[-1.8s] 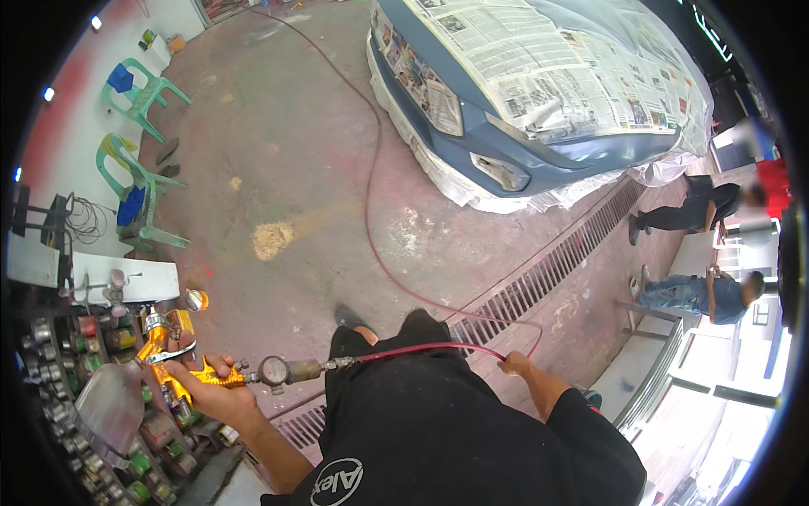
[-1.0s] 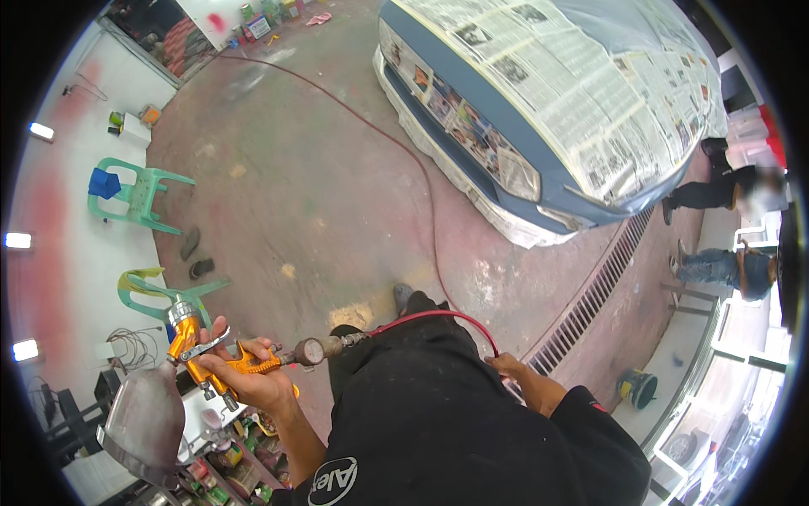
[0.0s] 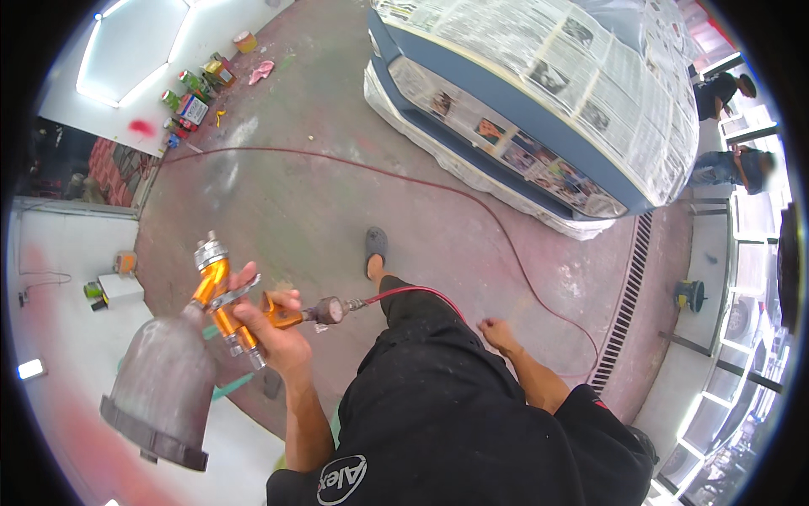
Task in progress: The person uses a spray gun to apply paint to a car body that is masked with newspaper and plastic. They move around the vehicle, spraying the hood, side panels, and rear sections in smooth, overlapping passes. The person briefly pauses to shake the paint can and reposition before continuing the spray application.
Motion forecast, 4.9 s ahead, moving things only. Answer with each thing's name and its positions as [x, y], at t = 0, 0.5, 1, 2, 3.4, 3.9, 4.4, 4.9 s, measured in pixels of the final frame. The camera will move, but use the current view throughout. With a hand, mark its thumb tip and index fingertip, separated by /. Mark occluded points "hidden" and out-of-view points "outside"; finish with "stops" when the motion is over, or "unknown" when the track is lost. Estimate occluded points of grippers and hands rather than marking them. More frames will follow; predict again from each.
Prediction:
orange spray gun with grey cup: [206, 299] [277, 107] [344, 48] [359, 79] [364, 74] [358, 56] [363, 71] [376, 77]
red air hose: [436, 293] [427, 145] [286, 53] [355, 65] [326, 77] [323, 71] [317, 83] [323, 95]
left hand: [233, 311]/[233, 274] [294, 134]/[280, 109] [291, 94]/[307, 90] [325, 101]/[329, 109] [311, 98]/[320, 88] [315, 98]/[323, 89] stops
right hand: [477, 321]/[482, 323] [272, 150]/[286, 106] [324, 51]/[331, 59] [346, 77]/[348, 83] [356, 75]/[363, 77] [348, 60]/[354, 60] [352, 73]/[362, 73] [367, 79]/[373, 77]

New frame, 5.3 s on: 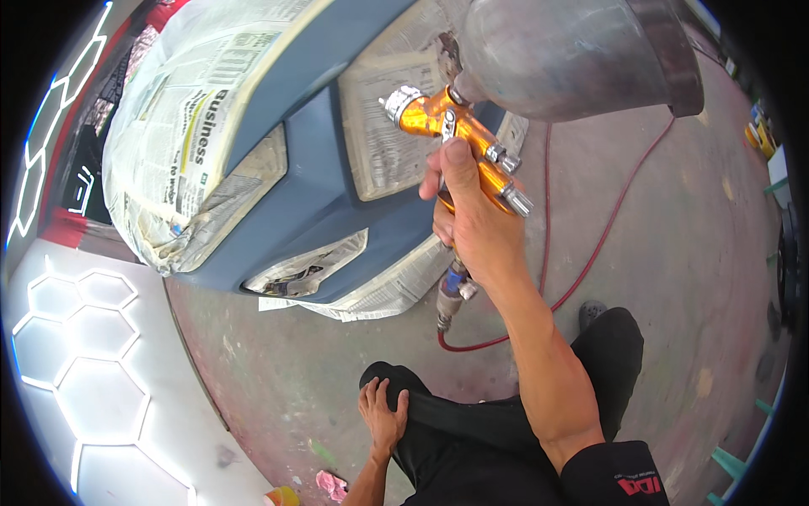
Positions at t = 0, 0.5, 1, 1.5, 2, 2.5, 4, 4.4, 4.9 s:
orange spray gun with grey cup: [445, 115] [442, 54] [277, 121] outside [301, 49] outside [395, 159] [409, 134] [393, 126]
red air hose: [483, 345] [501, 375] [456, 400] [478, 434] [460, 449] [479, 437] [430, 407] [418, 390] [423, 393]
right hand: [448, 139]/[423, 164] [445, 61]/[448, 119] [268, 119]/[335, 166] outside/[436, 20] [265, 40]/[355, 80] outside/[414, 37] [404, 190]/[408, 203] [405, 162]/[413, 176] [396, 153]/[406, 174]

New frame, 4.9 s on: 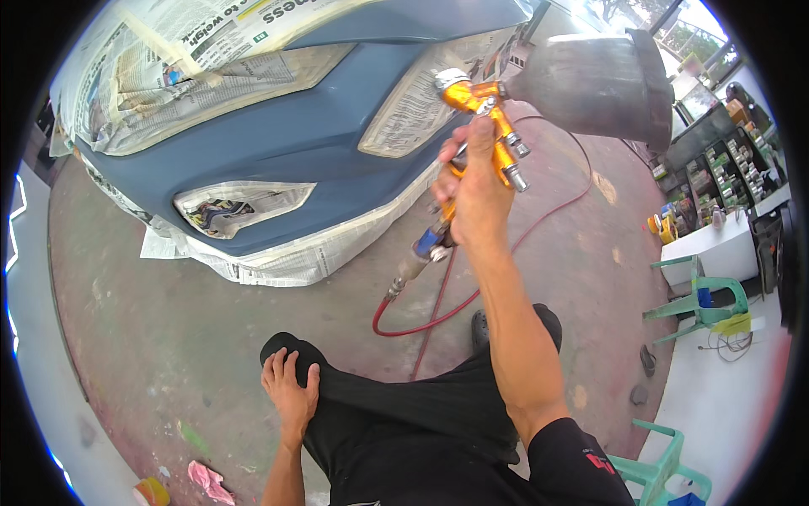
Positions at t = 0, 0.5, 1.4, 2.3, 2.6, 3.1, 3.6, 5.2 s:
orange spray gun with grey cup: [484, 101] [526, 110] [395, 271] [470, 279] [470, 281] [455, 281] [469, 292] [669, 92]
red air hose: [412, 331] [416, 326] [455, 284] [404, 321] [402, 323] [468, 180] [579, 230] [580, 226]
left hand: [313, 368]/[295, 354] [311, 369]/[291, 354] [390, 331]/[395, 323] [441, 350]/[450, 341] [441, 353]/[451, 345] [419, 344]/[427, 334] [339, 387]/[330, 363] [626, 258]/[605, 250]
right hand: [485, 117]/[459, 136] [537, 133]/[501, 135] [396, 287]/[392, 291] [472, 297]/[464, 299] [469, 299]/[460, 301] [436, 293]/[426, 298] [460, 298]/[449, 302] [676, 94]/[664, 99]

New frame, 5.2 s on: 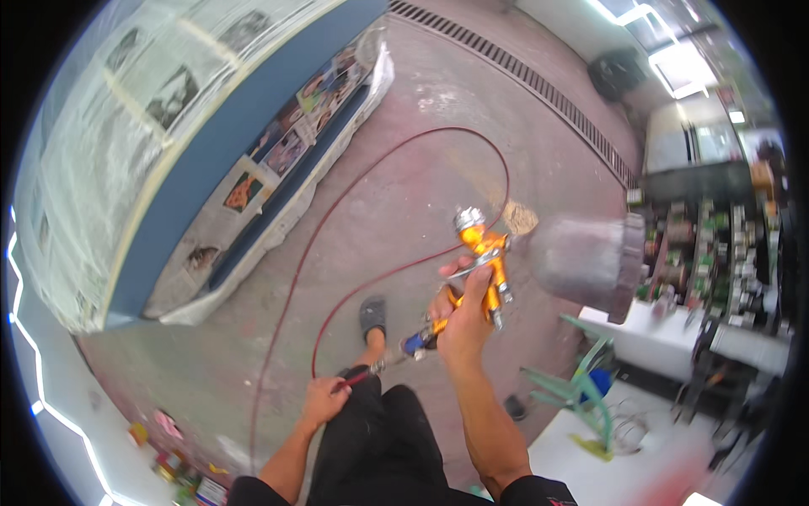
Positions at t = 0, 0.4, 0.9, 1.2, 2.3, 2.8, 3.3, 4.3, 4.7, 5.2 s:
orange spray gun with grey cup: [489, 245] [454, 109] [391, 130] [386, 131] [382, 107] stops
red air hose: [316, 354] [339, 363] [337, 306] [342, 294] [315, 266] [325, 256] [320, 258] [327, 264] [336, 264] [338, 261]
left hand: [353, 392]/[344, 375] [342, 363]/[337, 366] [339, 308]/[339, 315] [344, 298]/[343, 302] [328, 281]/[319, 282] [339, 266]/[330, 270] [338, 269]/[329, 274] [344, 275]/[332, 278] [353, 278]/[340, 277] [354, 275]/[342, 273]
right hand: [489, 263]/[466, 258] [454, 117]/[442, 130] [388, 134]/[384, 141] [383, 136]/[380, 141] [380, 108]/[368, 114] stops

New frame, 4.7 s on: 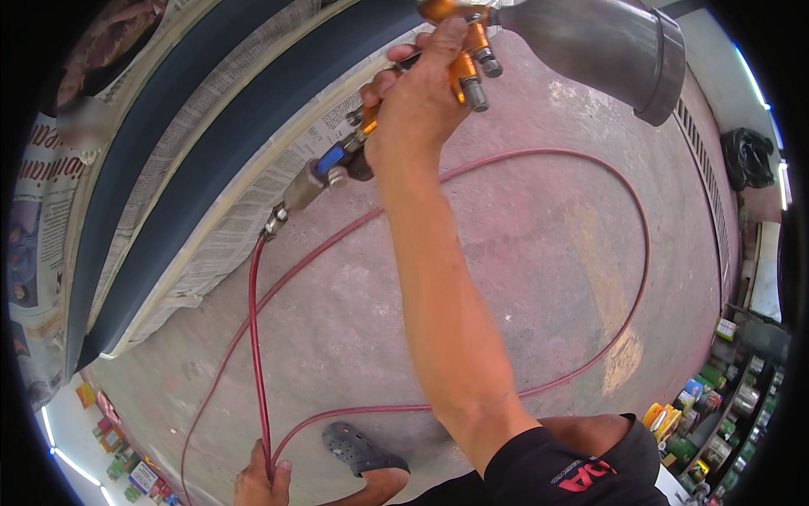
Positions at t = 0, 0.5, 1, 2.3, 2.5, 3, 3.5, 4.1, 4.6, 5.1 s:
orange spray gun with grey cup: [468, 19] [479, 26] [497, 28] [488, 41] [451, 54] [443, 56] [402, 107] [258, 285] [604, 63] [202, 335]
red air hose: [263, 411] [266, 409] [259, 405] [293, 422] [310, 432] [310, 435] [278, 457] [312, 476] [323, 455] [312, 482]
left hand: [283, 463]/[265, 438] [287, 462]/[269, 436] [281, 460]/[261, 432] [306, 469]/[288, 439] [316, 475]/[301, 442] [322, 474]/[297, 448] [292, 480]/[270, 462] [314, 501]/[291, 481] [327, 492]/[305, 466] outside/[300, 496]
right hand: [470, 24]/[423, 43] [479, 25]/[436, 44] [493, 30]/[445, 45] [497, 55]/[445, 64] [473, 77]/[415, 89] [461, 73]/[405, 95] [401, 133]/[360, 162] [255, 333]/[267, 321] [600, 84]/[548, 101] [207, 368]/[236, 367]

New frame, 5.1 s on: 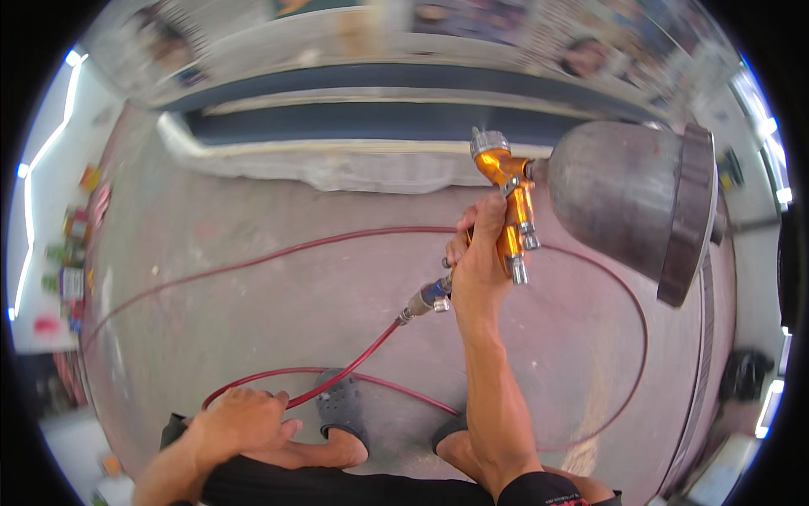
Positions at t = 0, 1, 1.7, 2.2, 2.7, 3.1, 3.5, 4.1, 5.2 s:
orange spray gun with grey cup: [513, 177] [225, 239] [148, 198] [167, 180] [138, 205] [165, 215] [229, 188] [224, 168] [152, 168]
red air hose: [306, 397] [174, 419] [205, 397] [192, 383] [221, 388] [270, 379] [200, 439] [200, 436] [218, 417]
left hand: [293, 430]/[274, 406] [257, 287]/[234, 240] [150, 209]/[177, 223] [168, 192]/[193, 210] [134, 212]/[163, 208] [168, 208]/[186, 207] [236, 221]/[218, 202] [234, 202]/[213, 192] [163, 168]/[172, 190]
right hand: [494, 191]/[473, 214] [215, 326]/[238, 258] [371, 431]/[372, 373] [373, 441]/[372, 384] [395, 442]/[392, 387] [422, 437]/[414, 387] [431, 440]/[423, 389] [433, 452]/[429, 401] [408, 491]/[395, 436]

